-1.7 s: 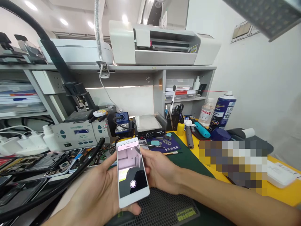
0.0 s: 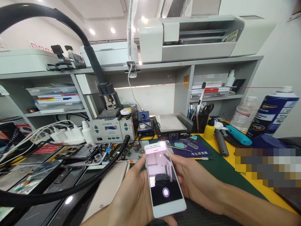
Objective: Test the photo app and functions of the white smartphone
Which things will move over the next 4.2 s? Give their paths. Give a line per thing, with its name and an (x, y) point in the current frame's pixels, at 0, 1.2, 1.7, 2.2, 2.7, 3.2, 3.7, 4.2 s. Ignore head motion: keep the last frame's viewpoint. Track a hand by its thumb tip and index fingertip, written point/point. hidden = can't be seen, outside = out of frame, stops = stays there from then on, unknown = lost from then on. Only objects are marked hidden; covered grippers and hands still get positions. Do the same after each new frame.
left hand: (152, 153)/(177, 168) (160, 160)/(176, 166) (159, 158)/(176, 171) (155, 158)/(179, 176) (153, 155)/(179, 173) (147, 154)/(176, 175) (149, 154)/(179, 173) (154, 155)/(178, 173)
right hand: (165, 152)/(157, 171) (167, 153)/(160, 173) (165, 154)/(168, 175) (166, 152)/(161, 173) (165, 154)/(163, 173) (164, 155)/(158, 168) stops

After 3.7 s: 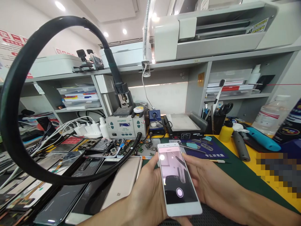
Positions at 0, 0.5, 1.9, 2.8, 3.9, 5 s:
left hand: (162, 151)/(194, 172) (168, 153)/(193, 173) (161, 152)/(195, 171) (168, 160)/(188, 170) (171, 163)/(193, 180) (171, 161)/(190, 174)
right hand: (179, 153)/(170, 165) (179, 154)/(172, 166) (179, 153)/(173, 167) (179, 153)/(182, 173) (178, 154)/(178, 175) (179, 151)/(174, 171)

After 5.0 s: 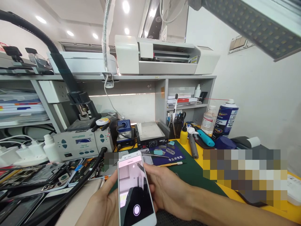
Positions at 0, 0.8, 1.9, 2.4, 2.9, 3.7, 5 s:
left hand: (131, 176)/(151, 184) (135, 176)/(153, 185) (132, 176)/(149, 185) (133, 176)/(149, 182) (136, 175)/(153, 188) (132, 177)/(149, 183) (133, 173)/(152, 191)
right hand: (140, 162)/(133, 187) (140, 163)/(140, 182) (137, 210)/(133, 185) (138, 213)/(135, 187) (139, 212)/(131, 187) outside/(130, 195) (148, 200)/(140, 184)

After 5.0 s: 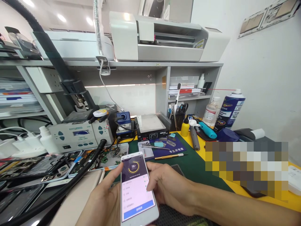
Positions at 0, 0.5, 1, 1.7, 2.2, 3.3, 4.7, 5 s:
left hand: (133, 164)/(153, 182) (135, 168)/(153, 183) (133, 165)/(152, 178) (131, 164)/(150, 170) (130, 170)/(148, 175) (132, 170)/(150, 176) (134, 173)/(146, 174) (133, 173)/(144, 175)
right hand: (149, 191)/(140, 176) (149, 189)/(142, 176) (142, 170)/(140, 182) (140, 188)/(133, 178) (144, 182)/(139, 176) (143, 168)/(141, 183) (139, 217)/(135, 179) (137, 221)/(135, 179)

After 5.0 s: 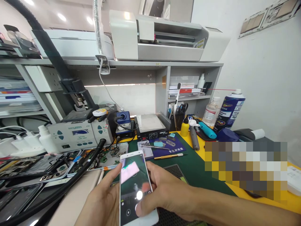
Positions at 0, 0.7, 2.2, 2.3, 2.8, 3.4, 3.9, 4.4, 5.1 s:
right hand: (136, 221)/(134, 179) (138, 213)/(134, 178) (144, 209)/(135, 177) (143, 210)/(136, 178) (138, 211)/(133, 178) (139, 224)/(132, 188) (139, 219)/(134, 178) (142, 217)/(134, 177) (144, 215)/(135, 178)

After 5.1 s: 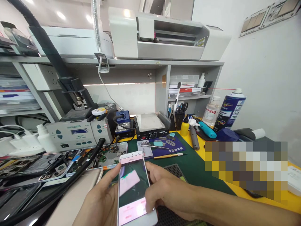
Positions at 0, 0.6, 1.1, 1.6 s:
left hand: (135, 170)/(148, 173) (133, 169)/(149, 174) (131, 168)/(152, 187) (129, 163)/(149, 176)
right hand: (143, 215)/(134, 178) (142, 217)/(132, 177) (144, 203)/(133, 177) (143, 214)/(130, 177)

